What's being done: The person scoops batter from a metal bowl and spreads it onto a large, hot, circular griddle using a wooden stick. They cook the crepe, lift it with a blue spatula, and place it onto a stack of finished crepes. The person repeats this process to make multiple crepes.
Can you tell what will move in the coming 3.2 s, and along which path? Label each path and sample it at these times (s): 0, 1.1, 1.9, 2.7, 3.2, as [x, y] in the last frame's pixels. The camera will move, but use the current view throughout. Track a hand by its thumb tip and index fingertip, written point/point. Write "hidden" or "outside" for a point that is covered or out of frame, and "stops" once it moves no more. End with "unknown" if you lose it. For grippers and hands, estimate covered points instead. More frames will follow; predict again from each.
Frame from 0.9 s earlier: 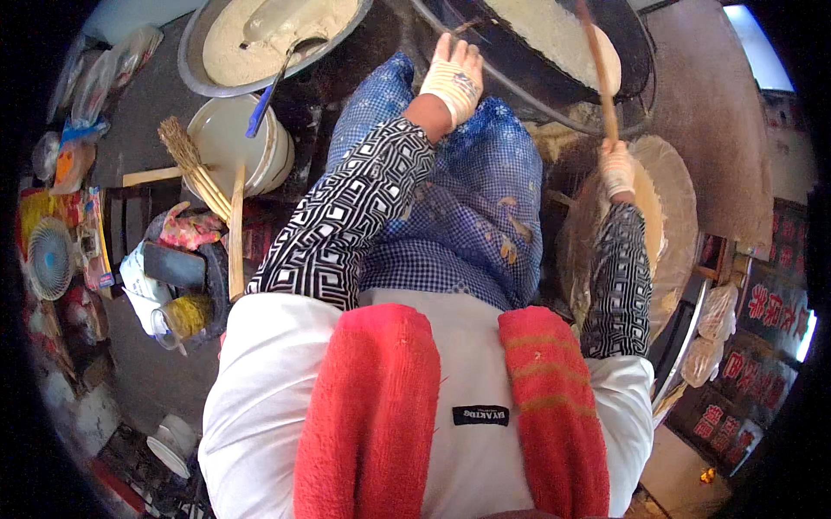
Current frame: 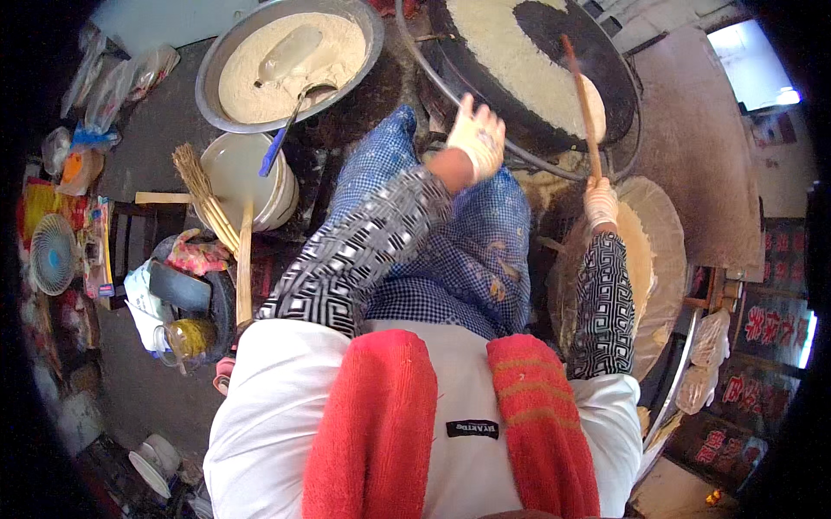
wooden spreading stick: [584, 110] [600, 113] [595, 126] [566, 106] [606, 124]
large round black griddle with metal ring: [532, 65] [568, 64] [559, 61] [541, 61] [543, 93]
left hand: [490, 145]/[490, 120] [438, 112]/[437, 79] [462, 142]/[466, 108] [483, 139]/[480, 108] [480, 138]/[485, 116]
right hand: [594, 175]/[600, 184] [588, 173]/[592, 182] [594, 192]/[598, 199] [586, 192]/[593, 197] [602, 183]/[608, 192]

